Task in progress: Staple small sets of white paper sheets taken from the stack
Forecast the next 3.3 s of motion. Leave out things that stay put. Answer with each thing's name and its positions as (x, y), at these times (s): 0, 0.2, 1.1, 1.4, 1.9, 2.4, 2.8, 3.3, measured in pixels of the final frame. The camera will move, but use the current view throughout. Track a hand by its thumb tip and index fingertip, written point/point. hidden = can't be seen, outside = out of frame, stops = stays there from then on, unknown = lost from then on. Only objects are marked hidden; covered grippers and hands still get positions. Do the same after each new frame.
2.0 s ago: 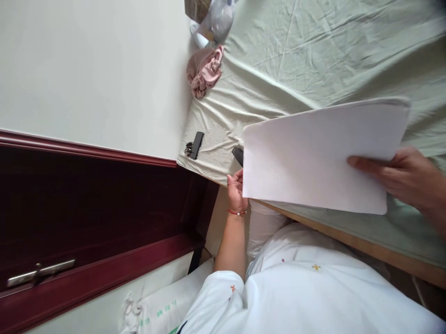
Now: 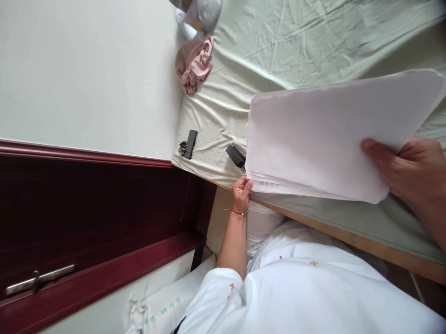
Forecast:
stack of white paper sheets: (328, 139) (329, 139) (325, 148) (322, 151) (324, 152) (325, 150) (326, 147) (332, 137)
left hand: (251, 180)/(251, 185) (254, 179)/(252, 186) (245, 174)/(249, 180) (248, 173)/(249, 182) (248, 173)/(251, 175) (248, 174)/(251, 175) (247, 173)/(249, 182) (252, 176)/(252, 183)
right hand: (363, 145)/(363, 147) (363, 145)/(362, 147) (356, 149)/(357, 156) (355, 151)/(357, 161) (356, 149)/(358, 163) (357, 149)/(355, 155) (360, 146)/(355, 148) unknown

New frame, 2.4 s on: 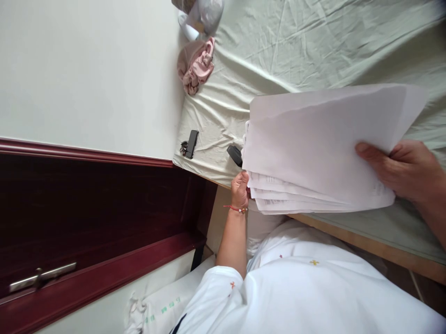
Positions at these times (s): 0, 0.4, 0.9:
stack of white paper sheets: (323, 150) (325, 148) (331, 138)

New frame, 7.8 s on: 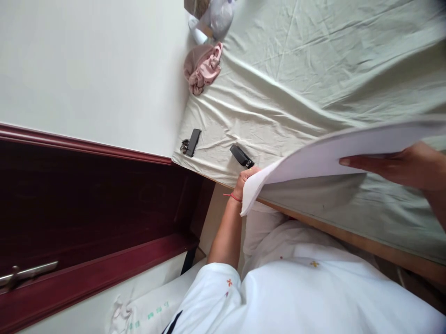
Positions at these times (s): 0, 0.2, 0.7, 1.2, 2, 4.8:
stack of white paper sheets: (324, 155) (324, 147) (324, 152) (315, 158) (315, 165) (314, 161)
left hand: (264, 174)/(263, 175) (257, 167)/(259, 173) (257, 176)/(254, 178) (251, 171)/(246, 176) (249, 169)/(246, 172) unknown

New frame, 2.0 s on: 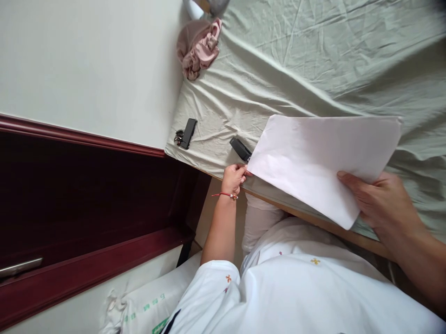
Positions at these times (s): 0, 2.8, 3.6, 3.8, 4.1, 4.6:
stack of white paper sheets: (322, 162) (325, 159) (327, 152) (327, 151) (328, 150) (330, 145)

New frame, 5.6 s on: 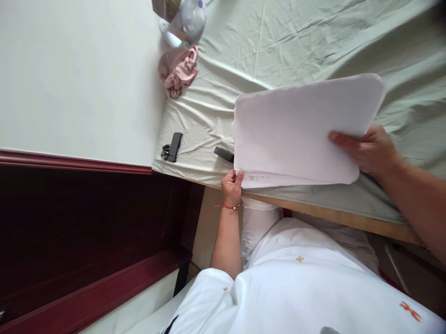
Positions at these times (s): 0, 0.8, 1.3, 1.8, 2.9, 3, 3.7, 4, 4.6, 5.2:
stack of white paper sheets: (303, 135) (306, 131) (305, 131) (306, 130) (304, 137) (304, 138) (294, 154) (302, 141) (305, 141) (305, 146)
left hand: (242, 171)/(242, 176) (237, 172)/(238, 185) (241, 173)/(239, 185) (241, 172)/(239, 183) (237, 174)/(239, 177) (237, 172)/(238, 182) (243, 170)/(241, 167) (237, 166)/(231, 164) (260, 172)/(251, 160) (261, 172)/(255, 166)
right hand: (330, 136)/(332, 137) (331, 135)/(333, 135) (332, 133)/(334, 131) (332, 134)/(334, 134) (330, 138)/(331, 138) (330, 139)/(332, 139) (327, 148)/(327, 140) (349, 139)/(357, 131) (335, 144)/(338, 133) (334, 147)/(338, 136)

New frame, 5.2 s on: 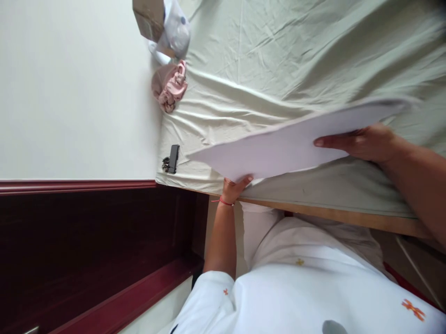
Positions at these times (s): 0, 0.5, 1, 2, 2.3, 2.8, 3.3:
stack of white paper sheets: (289, 147) (286, 122) (291, 116) (293, 116) (294, 117) (292, 121) (281, 135)
left hand: (251, 176)/(246, 171) (247, 169)/(242, 181) (242, 178)/(243, 185) (237, 184)/(237, 190) (228, 182)/(231, 187) (232, 173)/(232, 180) (218, 173)/(221, 176)
right hand: (314, 145)/(319, 133) (315, 130)/(321, 128) (321, 125)/(325, 122) (323, 116)/(327, 119) (324, 120)/(324, 120) (320, 131)/(323, 130) (303, 148)/(306, 155)

